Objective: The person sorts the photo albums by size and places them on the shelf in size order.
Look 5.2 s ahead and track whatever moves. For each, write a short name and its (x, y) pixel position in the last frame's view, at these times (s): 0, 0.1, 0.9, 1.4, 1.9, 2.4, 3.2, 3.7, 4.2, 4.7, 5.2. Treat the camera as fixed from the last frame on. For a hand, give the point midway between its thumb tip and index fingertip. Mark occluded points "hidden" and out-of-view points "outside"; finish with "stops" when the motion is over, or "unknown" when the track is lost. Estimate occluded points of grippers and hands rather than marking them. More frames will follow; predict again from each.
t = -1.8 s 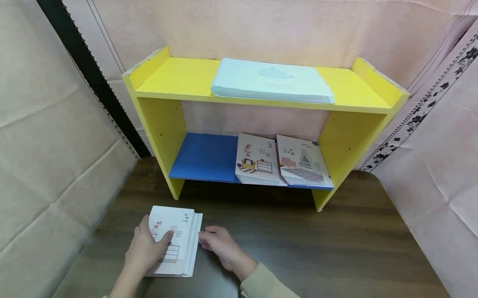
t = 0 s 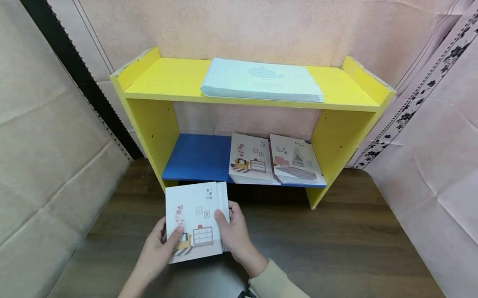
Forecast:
stack of small white illustrated photo albums: (196, 221) (198, 218) (197, 216) (196, 207) (197, 194) (200, 186) (202, 178) (204, 170) (206, 164) (206, 159) (205, 156)
left hand: (177, 220) (181, 222) (179, 221) (177, 211) (175, 200) (183, 200) (183, 192) (185, 187) (188, 179) (189, 175) (191, 172)
right hand: (217, 205) (219, 203) (218, 203) (216, 205) (211, 210) (216, 205) (220, 198) (219, 193) (220, 188) (219, 185) (219, 182)

